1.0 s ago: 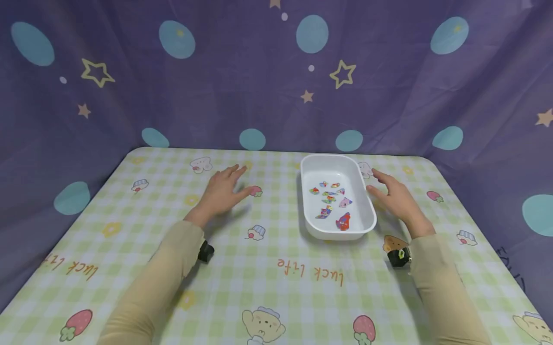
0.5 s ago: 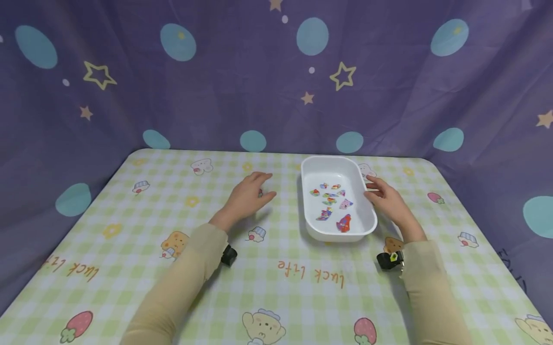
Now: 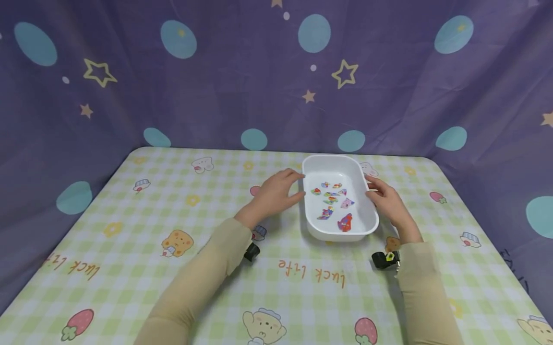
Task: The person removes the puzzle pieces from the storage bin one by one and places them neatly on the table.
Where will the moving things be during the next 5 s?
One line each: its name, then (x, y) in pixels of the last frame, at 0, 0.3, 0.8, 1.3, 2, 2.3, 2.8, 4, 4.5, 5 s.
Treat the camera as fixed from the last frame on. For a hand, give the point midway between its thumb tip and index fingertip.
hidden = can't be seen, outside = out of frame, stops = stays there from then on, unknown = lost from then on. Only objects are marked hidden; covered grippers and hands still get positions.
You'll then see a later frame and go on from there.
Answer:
red puzzle piece: (345, 222) (345, 222) (345, 222) (345, 222) (345, 224) (345, 225) (344, 219) (316, 186) (295, 178) (283, 180)
left hand: (298, 185) (316, 195) (336, 205) (343, 220) (337, 228) (336, 228) (336, 221) (309, 189) (291, 182) (279, 182)

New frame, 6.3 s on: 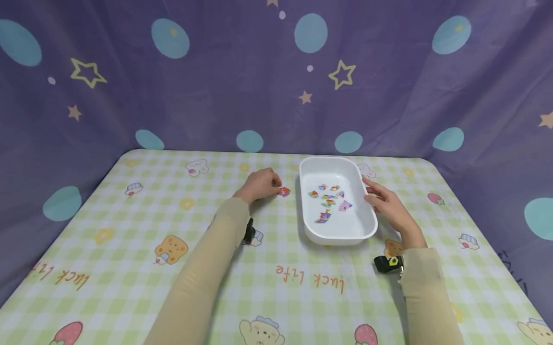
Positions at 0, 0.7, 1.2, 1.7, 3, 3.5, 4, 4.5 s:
dark purple multicolored puzzle piece: (323, 218) (323, 218) (323, 218) (323, 218) (324, 219) (326, 217) (330, 212) (333, 204)
left hand: (276, 188) (284, 181) (306, 183) (323, 205) (319, 219) (316, 218) (322, 214) (326, 205)

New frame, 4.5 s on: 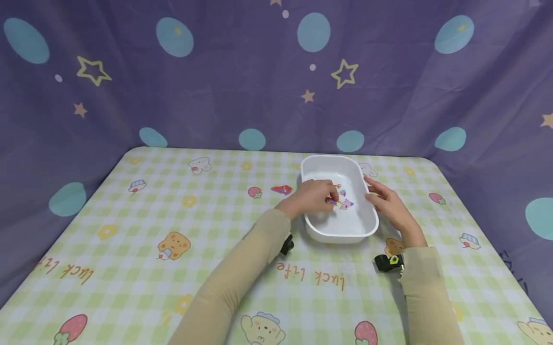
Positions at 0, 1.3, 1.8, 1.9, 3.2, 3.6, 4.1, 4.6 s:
dark purple multicolored puzzle piece: (334, 202) (288, 180) (266, 182) (262, 182) (260, 189) stops
left hand: (328, 204) (287, 183) (264, 184) (261, 184) (260, 184) (279, 176) (307, 176) (330, 191)

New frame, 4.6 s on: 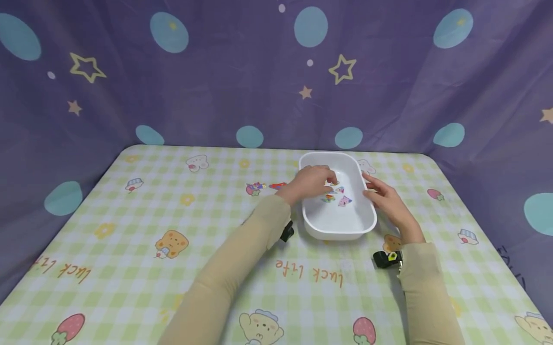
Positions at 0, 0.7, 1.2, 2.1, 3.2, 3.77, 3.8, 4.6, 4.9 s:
lilac puzzle piece: (344, 201) (344, 201) (346, 201) (344, 203) (334, 186) (312, 175) (310, 175) (270, 175) (256, 181)
left hand: (328, 188) (340, 202) (339, 205) (337, 206) (329, 184) (305, 175) (303, 175) (265, 175) (251, 180)

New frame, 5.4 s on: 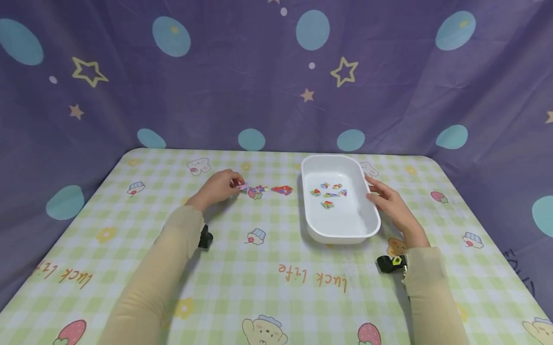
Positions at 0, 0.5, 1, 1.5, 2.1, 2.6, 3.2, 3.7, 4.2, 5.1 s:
left hand: (235, 187) (233, 186) (236, 184) (264, 180) (292, 182) (320, 192) (329, 203) (326, 205) stops

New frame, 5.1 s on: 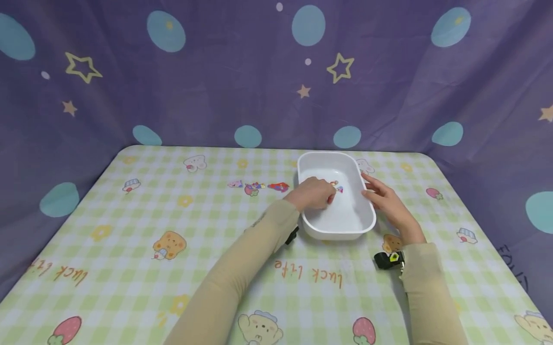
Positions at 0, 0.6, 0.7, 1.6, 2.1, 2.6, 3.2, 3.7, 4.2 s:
small rainbow-colored puzzle piece: (328, 200) (330, 197) (330, 196) (328, 187) (306, 178) (277, 173) (249, 171) (229, 176) (220, 181)
left hand: (319, 203) (323, 202) (324, 199) (327, 189) (305, 180) (278, 174) (249, 172) (228, 177) (219, 181)

